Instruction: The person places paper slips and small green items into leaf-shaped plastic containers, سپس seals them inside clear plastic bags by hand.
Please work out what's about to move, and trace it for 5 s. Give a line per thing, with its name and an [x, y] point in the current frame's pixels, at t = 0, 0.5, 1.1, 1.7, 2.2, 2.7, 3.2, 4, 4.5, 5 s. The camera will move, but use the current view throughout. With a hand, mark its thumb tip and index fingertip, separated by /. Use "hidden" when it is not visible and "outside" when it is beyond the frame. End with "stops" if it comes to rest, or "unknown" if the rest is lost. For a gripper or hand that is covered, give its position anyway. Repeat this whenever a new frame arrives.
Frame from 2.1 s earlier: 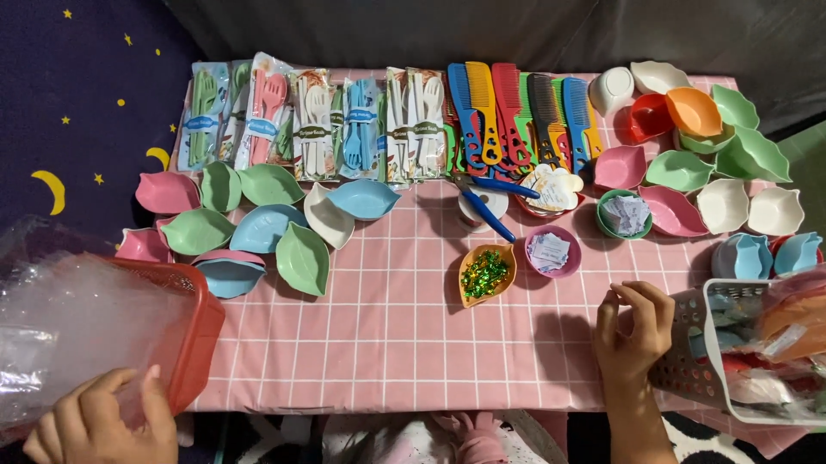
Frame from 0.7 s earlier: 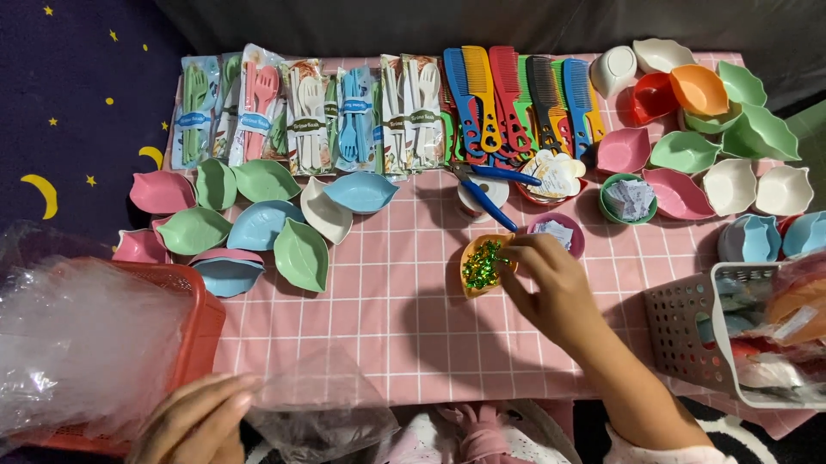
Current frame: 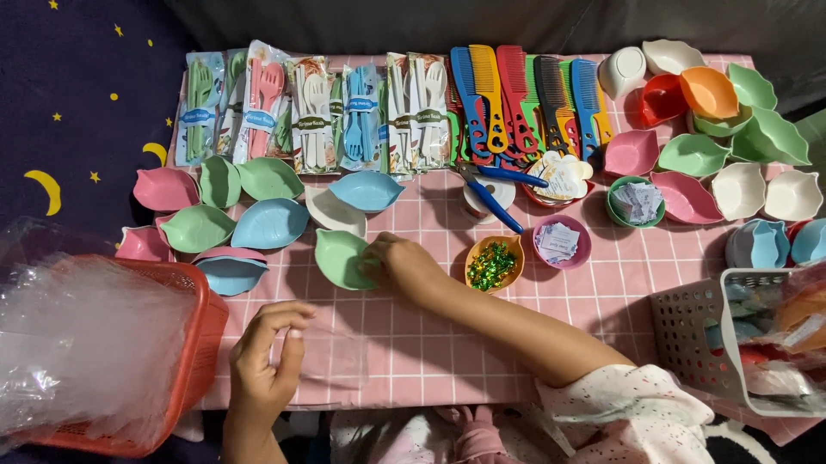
green leaf-shaped dish: [343, 259] [442, 193] [466, 172] [441, 217] [419, 271] [422, 267] [427, 248] [425, 245] [430, 251] [435, 266]
clear plastic bag: [325, 357] [404, 278] [419, 277] [421, 269] [408, 290] [414, 282] [423, 255] [422, 254] [427, 258] [430, 268]
heart-shaped paper slip: hidden hidden hidden hidden hidden hidden hidden [551, 174] [507, 169] [451, 227]
left hand: [293, 330]/[307, 324] [401, 236]/[409, 238] [418, 232]/[427, 234] [413, 226]/[420, 229] [416, 226]/[420, 228] [398, 219]/[424, 195] [414, 209]/[454, 234] [410, 208]/[450, 232] [414, 214]/[451, 233] [419, 224]/[446, 244]
right hand: [366, 269]/[368, 266] [461, 216]/[452, 160] [474, 195]/[487, 111] [457, 186]/[446, 176] [441, 236]/[436, 233] [446, 229]/[440, 227] [504, 168]/[497, 156] [553, 175]/[563, 164] [525, 158]/[510, 140] [458, 211]/[444, 205]

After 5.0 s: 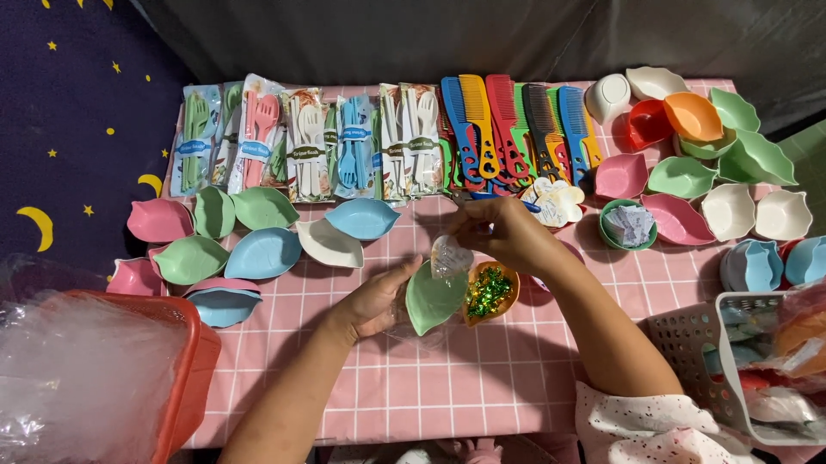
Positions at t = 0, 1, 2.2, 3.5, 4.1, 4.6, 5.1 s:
green leaf-shaped dish: [435, 295] [429, 296] [438, 295] [418, 306] [442, 325] [446, 267] [457, 252]
clear plastic bag: [430, 296] [427, 287] [435, 289] [419, 296] [443, 311] [447, 256] [457, 244]
heart-shaped paper slip: [450, 256] [434, 261] [443, 285] [420, 305] [436, 329] [436, 273] [447, 255]
left hand: [418, 252]/[445, 272] [434, 287]/[437, 282] [430, 275]/[446, 260] [414, 258]/[434, 256] [443, 275]/[466, 275] [432, 227]/[451, 230] [459, 209]/[469, 189]
right hand: [457, 241]/[443, 235] [454, 253]/[440, 241] [450, 261]/[451, 252] [457, 260]/[450, 220] [451, 267]/[440, 245] [473, 200]/[460, 202] [472, 193]/[458, 203]

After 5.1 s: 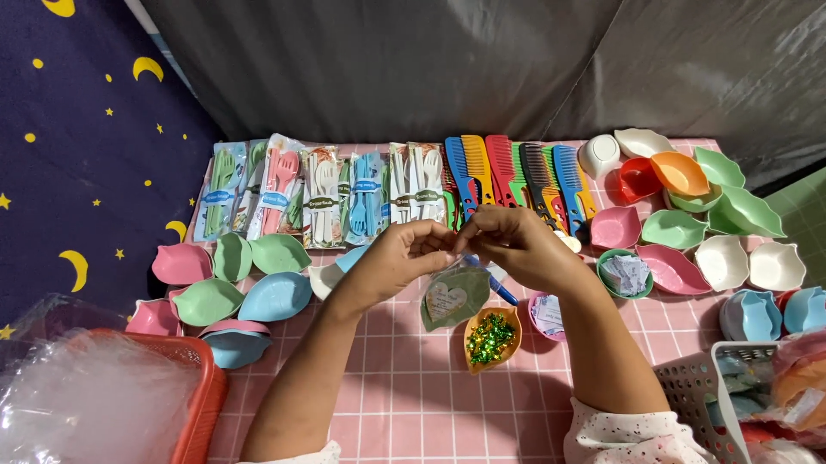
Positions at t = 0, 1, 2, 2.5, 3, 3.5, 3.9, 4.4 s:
green leaf-shaped dish: [454, 298] [462, 303] [462, 275] [459, 288] [459, 286] [453, 277] stops
clear plastic bag: [454, 290] [462, 293] [462, 269] [460, 281] [459, 279] [453, 272] stops
heart-shaped paper slip: [445, 300] [454, 306] [454, 283] [452, 301] [457, 295] [448, 284] stops
left hand: [456, 258]/[466, 240] [468, 254]/[478, 252] [452, 235]/[451, 234] [453, 241]/[458, 235] [451, 241]/[452, 233] [442, 226]/[440, 226] stops
right hand: [468, 244]/[455, 253] [479, 255]/[468, 242] [472, 244]/[461, 239] [472, 237]/[459, 231] [467, 235]/[452, 216] [460, 240]/[449, 230] [457, 232]/[447, 224] [460, 230]/[451, 218]

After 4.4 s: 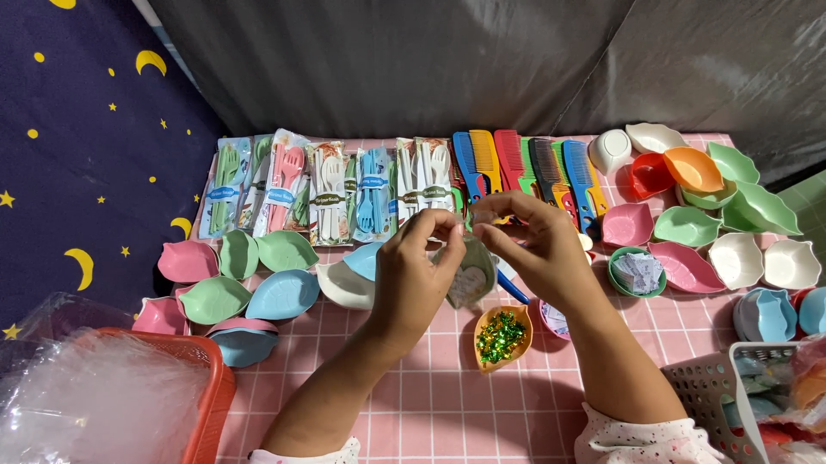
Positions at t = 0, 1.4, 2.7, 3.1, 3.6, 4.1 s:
green leaf-shaped dish: [471, 275] [470, 276] [487, 314] [474, 312] [473, 305] [471, 271]
clear plastic bag: [471, 269] [470, 272] [487, 307] [475, 305] [475, 299] [471, 266]
heart-shaped paper slip: [467, 284] hidden [491, 331] [475, 330] [472, 323] [469, 284]
left hand: [457, 229]/[456, 227] [456, 231]/[454, 238] [473, 246]/[481, 241] [475, 247]/[486, 242] [482, 244]/[485, 236] [460, 219]/[465, 214]
right hand: [474, 228]/[464, 216] [469, 243]/[464, 236] [475, 243]/[470, 236] stops

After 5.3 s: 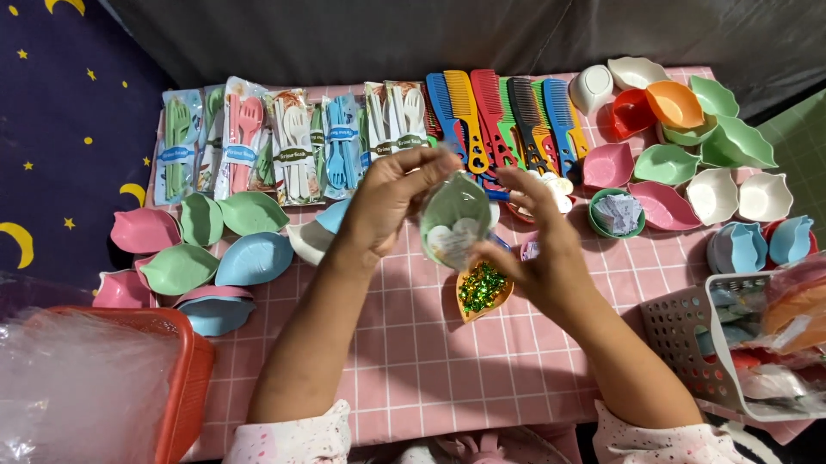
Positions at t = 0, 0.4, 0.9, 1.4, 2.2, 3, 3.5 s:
green leaf-shaped dish: [454, 222] [418, 261] [409, 278] [409, 279] hidden [418, 261] [418, 268]
clear plastic bag: [454, 217] [418, 257] [409, 273] [409, 273] [428, 265] [418, 257] [418, 264]
heart-shaped paper slip: [453, 240] [416, 276] [409, 293] [410, 294] hidden [420, 266] [420, 276]
shiny green twist tie: hidden hidden hidden [496, 281] [432, 247] [427, 233] [420, 235]
left hand: [455, 165]/[459, 162] [416, 205]/[419, 209] [409, 226]/[412, 232] [410, 227]/[413, 232] [436, 260]/[439, 260] [418, 237]/[420, 238] [418, 238]/[420, 240]
right hand: [471, 244]/[502, 172] [484, 284]/[481, 283] [485, 293]/[482, 288] [484, 289]/[487, 282] [449, 255]/[440, 235] [433, 230]/[431, 229] [425, 231]/[422, 231]

